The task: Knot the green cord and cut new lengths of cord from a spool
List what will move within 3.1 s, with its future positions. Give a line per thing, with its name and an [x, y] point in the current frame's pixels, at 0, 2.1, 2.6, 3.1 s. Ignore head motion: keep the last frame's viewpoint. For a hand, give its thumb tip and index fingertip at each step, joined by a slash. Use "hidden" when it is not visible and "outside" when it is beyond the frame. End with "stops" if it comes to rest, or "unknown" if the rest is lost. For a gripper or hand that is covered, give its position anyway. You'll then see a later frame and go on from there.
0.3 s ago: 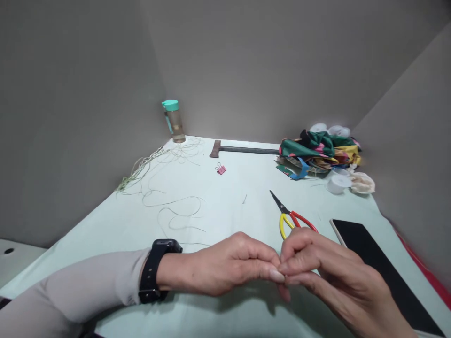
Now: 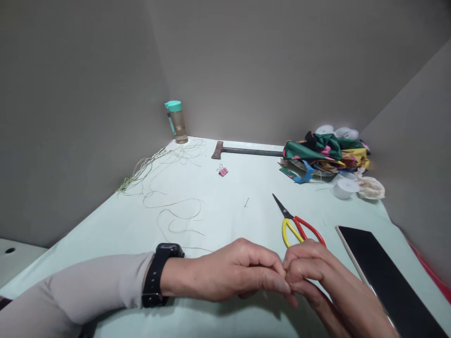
thin pale green cord: [179, 217] [180, 79] [205, 133] [229, 184]
left hand: [295, 286]/[284, 302] [86, 52]/[113, 83] unknown

